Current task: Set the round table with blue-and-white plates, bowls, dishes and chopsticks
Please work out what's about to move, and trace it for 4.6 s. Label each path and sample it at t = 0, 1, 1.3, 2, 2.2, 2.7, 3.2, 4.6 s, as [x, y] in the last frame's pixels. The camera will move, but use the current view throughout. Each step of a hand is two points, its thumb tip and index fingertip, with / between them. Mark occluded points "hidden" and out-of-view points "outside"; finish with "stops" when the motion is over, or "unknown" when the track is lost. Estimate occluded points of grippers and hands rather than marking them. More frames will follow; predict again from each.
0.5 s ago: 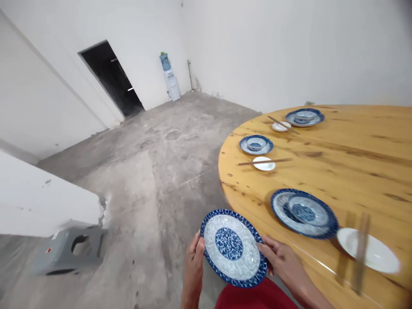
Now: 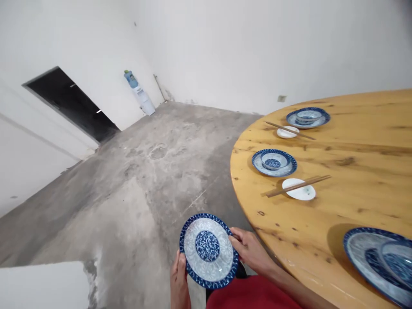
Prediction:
blue-and-white plate: [209, 250] [199, 149] [205, 130] [228, 98] [237, 93] [278, 77] [322, 68] outside
left hand: [183, 252]/[184, 246] [189, 142]/[192, 146] [196, 125]/[197, 129] unknown
right hand: [227, 238]/[235, 246] [210, 149]/[210, 154] [216, 130]/[216, 133] [235, 100]/[232, 103] [242, 94]/[240, 98] [283, 78]/[279, 83] [320, 73]/[313, 78] outside

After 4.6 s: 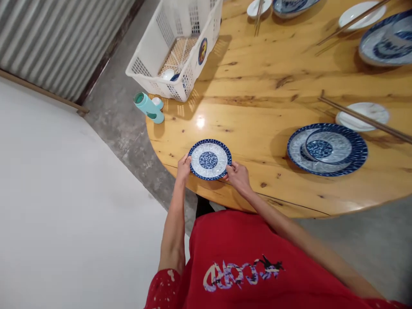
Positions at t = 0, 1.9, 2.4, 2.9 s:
blue-and-white plate: [209, 160] [205, 146] stops
left hand: [192, 156]/[195, 156] [191, 138]/[189, 142] unknown
right hand: [226, 167]/[226, 169] [218, 158]/[214, 158] stops

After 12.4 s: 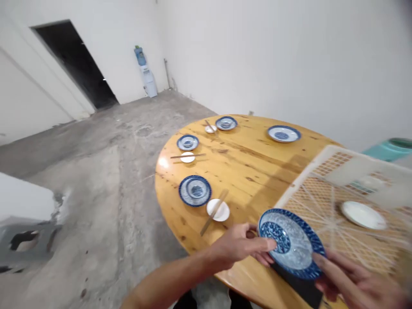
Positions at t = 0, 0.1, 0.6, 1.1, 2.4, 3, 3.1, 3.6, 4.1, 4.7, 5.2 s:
blue-and-white bowl: [291, 243] [237, 246] [145, 229] [141, 173] [161, 121] [186, 103] [191, 100] [213, 96] [242, 91] [256, 104] [289, 116]
left hand: [283, 244]/[271, 240] [224, 250]/[224, 247] [134, 231]/[145, 234] [134, 172]/[140, 179] [157, 117]/[159, 124] [183, 99]/[186, 105] [188, 96]/[191, 102] [213, 91]/[215, 98] [243, 86]/[244, 93] [262, 98]/[262, 108] [298, 115]/[294, 117]

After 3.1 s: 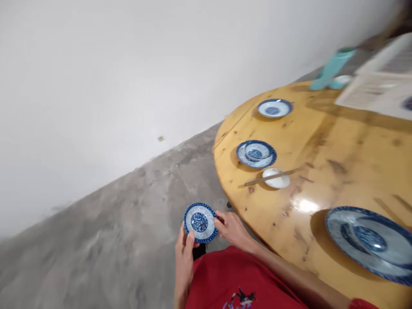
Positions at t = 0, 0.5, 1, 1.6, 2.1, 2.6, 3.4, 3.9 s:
blue-and-white bowl: [200, 222] [199, 169] [209, 126] [250, 117] [278, 99] [280, 104] stops
left hand: [191, 230]/[191, 223] [191, 164]/[195, 166] [204, 122]/[206, 127] [246, 109]/[250, 116] [275, 95]/[270, 100] [279, 100]/[281, 104] stops
right hand: [213, 220]/[219, 227] [208, 170]/[209, 177] [217, 129]/[215, 134] [250, 119]/[244, 126] [273, 106]/[270, 106] [278, 111]/[276, 107] stops

